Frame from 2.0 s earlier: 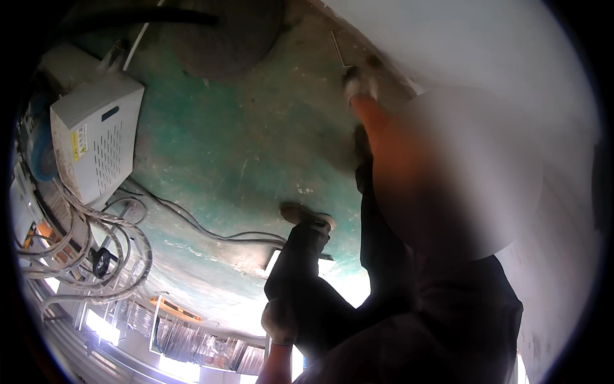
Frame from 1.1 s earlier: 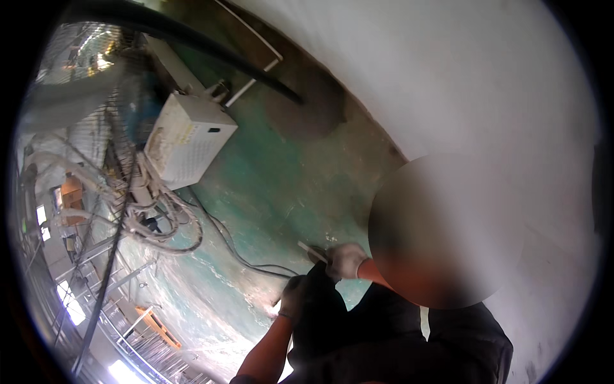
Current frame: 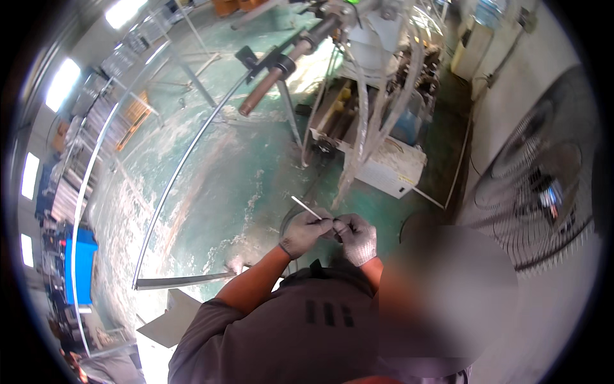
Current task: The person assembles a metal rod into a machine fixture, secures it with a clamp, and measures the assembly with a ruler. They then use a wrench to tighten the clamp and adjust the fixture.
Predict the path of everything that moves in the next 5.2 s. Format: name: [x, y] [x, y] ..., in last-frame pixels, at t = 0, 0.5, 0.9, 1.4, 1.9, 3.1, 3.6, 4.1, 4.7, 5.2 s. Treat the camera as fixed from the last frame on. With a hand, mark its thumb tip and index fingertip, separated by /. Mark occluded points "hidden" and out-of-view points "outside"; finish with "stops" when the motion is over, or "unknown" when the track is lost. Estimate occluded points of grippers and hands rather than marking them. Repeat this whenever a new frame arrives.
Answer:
long silver L-shaped hex key: [310, 210] [220, 134] [260, 79] [280, 74] [281, 70] [286, 70] [287, 68] [285, 75] stops
left hand: [329, 223]/[331, 222] [242, 132]/[246, 135] [270, 83]/[274, 84] [285, 81]/[287, 78] [285, 80]/[286, 78] [288, 78]/[290, 76] [289, 75]/[291, 75] [292, 78]/[293, 79] [292, 78]/[291, 77] [288, 75]/[290, 75]
right hand: [337, 225]/[337, 224] [318, 91]/[315, 95] [323, 61]/[310, 73] [321, 63]/[307, 78] [318, 63]/[308, 77] [312, 66]/[309, 74] [314, 66]/[312, 75] [314, 70]/[314, 73] [309, 69]/[312, 71] [308, 67]/[310, 71]

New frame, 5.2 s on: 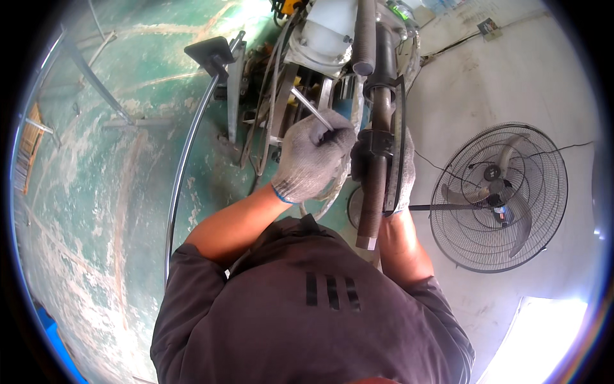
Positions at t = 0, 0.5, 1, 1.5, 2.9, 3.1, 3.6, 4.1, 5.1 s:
long silver L-shaped hex key: [319, 115] [319, 122] [332, 135] [333, 141] [304, 143] [302, 151] [300, 125] [289, 133] [305, 124]
left hand: [348, 135]/[349, 134] [292, 84]/[319, 90] [302, 78]/[305, 104] [307, 104]/[302, 117] [339, 124]/[338, 125] [348, 137]/[345, 139] [313, 96]/[324, 105] [331, 132]/[328, 138] [338, 142]/[336, 143]
right hand: [382, 131]/[373, 130] [405, 118]/[371, 125] [402, 107]/[373, 115] [399, 104]/[375, 103] [400, 119]/[372, 120] [393, 124]/[374, 120] [393, 139]/[366, 136] [338, 158]/[331, 163] [346, 149]/[344, 154]

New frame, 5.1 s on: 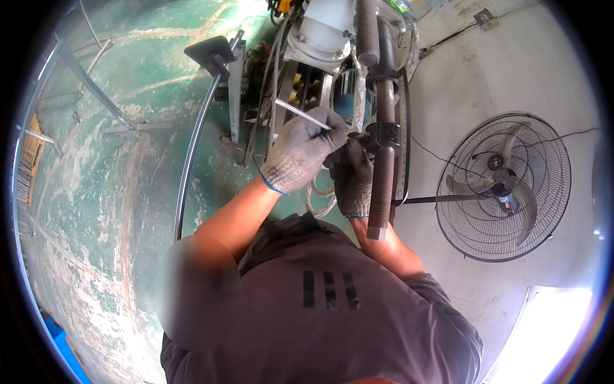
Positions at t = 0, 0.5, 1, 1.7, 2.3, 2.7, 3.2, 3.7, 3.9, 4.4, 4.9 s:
long silver L-shaped hex key: [311, 118] [320, 108] [322, 107] [327, 102] [331, 100] [331, 99] [327, 95] [331, 97] [335, 108] [334, 107] [332, 116]
left hand: [344, 135]/[342, 136] [349, 132]/[345, 135] [348, 134]/[345, 134] [353, 129]/[349, 131] [353, 127]/[350, 129] [353, 127]/[351, 127] [348, 101]/[349, 99] [313, 43]/[330, 52] [309, 42]/[325, 50] [313, 40]/[312, 59] [305, 63]/[296, 85]
right hand: [352, 142]/[350, 147] [356, 142]/[353, 139] [358, 145]/[356, 140] [366, 149]/[358, 141] [382, 139]/[383, 133] [387, 132]/[384, 130] [383, 119]/[376, 118] [402, 91]/[376, 93] [388, 96]/[377, 101] [384, 89]/[370, 96] [382, 87]/[376, 93]

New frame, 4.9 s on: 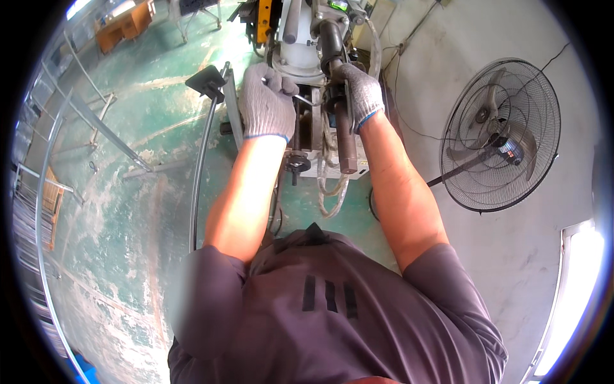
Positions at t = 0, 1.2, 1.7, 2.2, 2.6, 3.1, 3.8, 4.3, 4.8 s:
long silver L-shaped hex key: [298, 97] hidden hidden hidden hidden hidden hidden hidden [143, 374]
left hand: [269, 65]/[266, 81] [297, 214]/[293, 214] [346, 330]/[347, 328] [384, 351]/[384, 346] outside outside outside outside [121, 358]/[124, 361]
right hand: [336, 69]/[335, 76] [324, 64]/[310, 78] [298, 47]/[284, 42] [326, 215]/[314, 212] [322, 336]/[323, 333] [337, 354]/[341, 355] outside outside [151, 374]/[152, 370]

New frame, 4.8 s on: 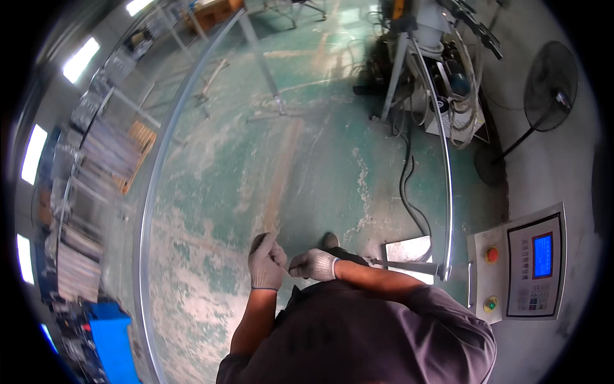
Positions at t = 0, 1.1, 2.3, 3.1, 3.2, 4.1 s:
long silver L-shaped hex key: [287, 269] [342, 28] hidden hidden hidden hidden
left hand: [269, 233]/[271, 239] [321, 19]/[325, 21] [347, 8]/[348, 10] [364, 17]/[365, 20] [368, 18]/[369, 20] [351, 13]/[352, 16]
right hand: [293, 275]/[293, 271] [357, 28]/[359, 26] outside [474, 25]/[481, 30] [470, 21]/[478, 26] outside

